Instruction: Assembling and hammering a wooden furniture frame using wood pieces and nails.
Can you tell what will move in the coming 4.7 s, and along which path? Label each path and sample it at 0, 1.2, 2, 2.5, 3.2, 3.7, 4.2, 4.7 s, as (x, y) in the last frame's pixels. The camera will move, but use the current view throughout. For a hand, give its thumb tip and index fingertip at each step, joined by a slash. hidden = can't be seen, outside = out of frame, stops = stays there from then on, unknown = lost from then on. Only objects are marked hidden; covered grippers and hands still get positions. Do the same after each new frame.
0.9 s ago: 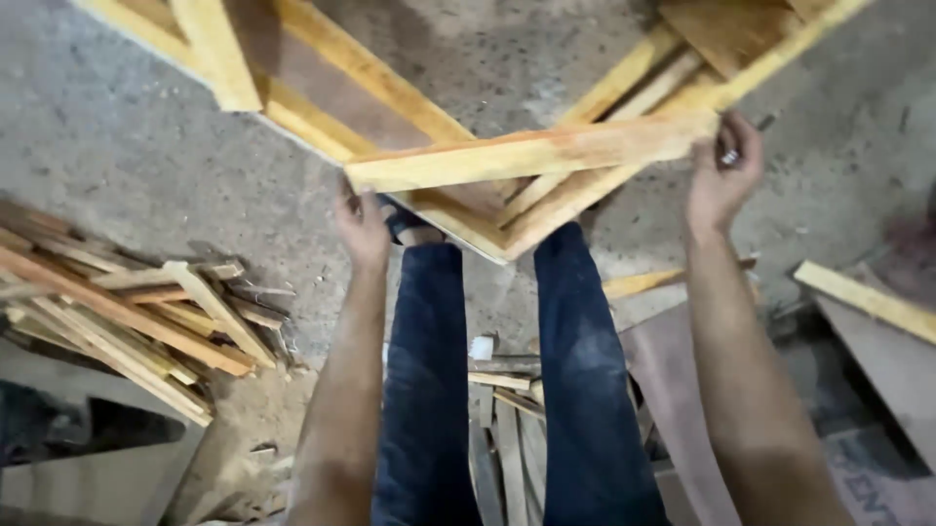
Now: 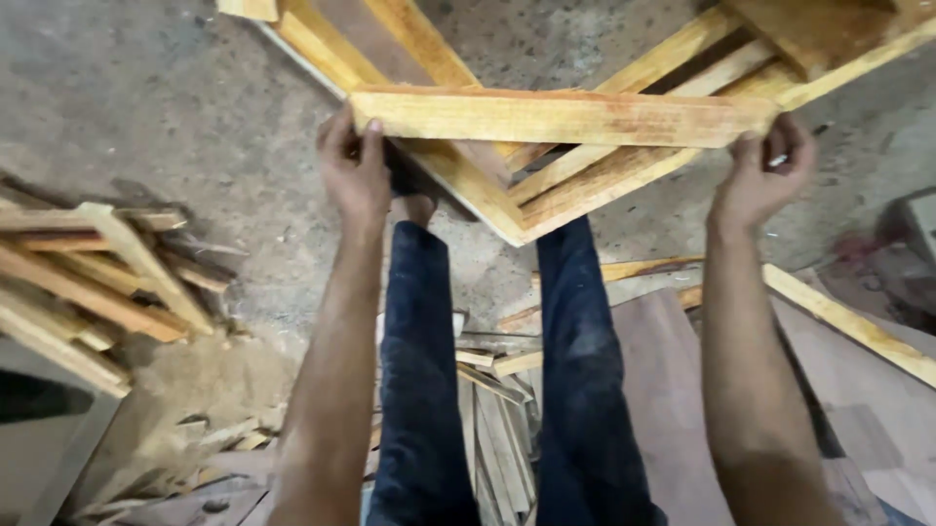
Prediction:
long yellow wooden plank with reddish stain: (563, 118) (563, 115) (481, 111) (533, 107) (505, 119) (507, 122) (521, 108) (528, 110)
black pencil: (793, 149) (793, 161) (404, 3) (556, 12) (738, 22) (569, 35) (403, 48) hidden
left hand: (373, 124)/(353, 103) (385, 121)/(367, 99) (318, 62)/(292, 65) (334, 59)/(297, 74) (647, 126)/(634, 88) (648, 128)/(640, 92) (482, 130)/(481, 104) (498, 125)/(500, 100)
right hand: (748, 136)/(786, 117) (761, 136)/(802, 117) outside/(407, 19) outside (736, 78)/(754, 70) (723, 45)/(739, 34) (400, 62)/(412, 67) (459, 2)/(467, 26)

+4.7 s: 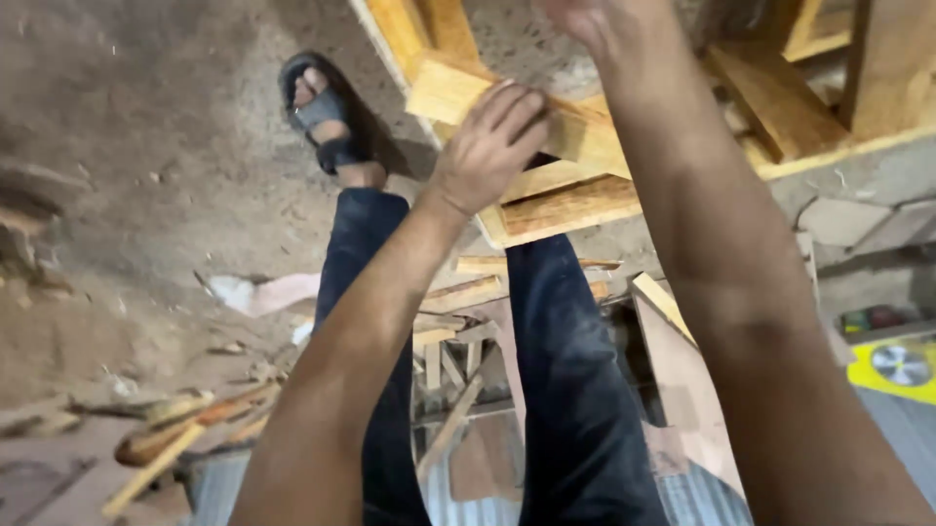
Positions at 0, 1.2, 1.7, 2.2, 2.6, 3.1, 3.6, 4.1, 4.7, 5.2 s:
long yellow wooden plank with reddish stain: (573, 134) (586, 138) (584, 123) (589, 136) (586, 131) (645, 64) outside outside outside (693, 67)
pale yellow wooden plank: outside outside outside outside outside outside hidden outside outside (725, 13)
yellow wooden plank: hidden hidden hidden hidden hidden hidden outside outside outside (867, 91)
black pencil: hidden (645, 230) (618, 237) (624, 266) (639, 250) (612, 324) (889, 203) outside outside outside
left hand: (535, 140)/(547, 115) (547, 164)/(582, 113) (546, 155)/(581, 103) (549, 162)/(584, 114) (550, 150)/(590, 98) (543, 88)/outside outside outside outside (724, 218)/(748, 174)
right hand: outside/(533, 22) (644, 215)/(641, 204) (615, 243)/(615, 234) (624, 254)/(620, 245) (641, 243)/(637, 232) (609, 316)/(602, 309) (754, 329)/(744, 316) outside unknown

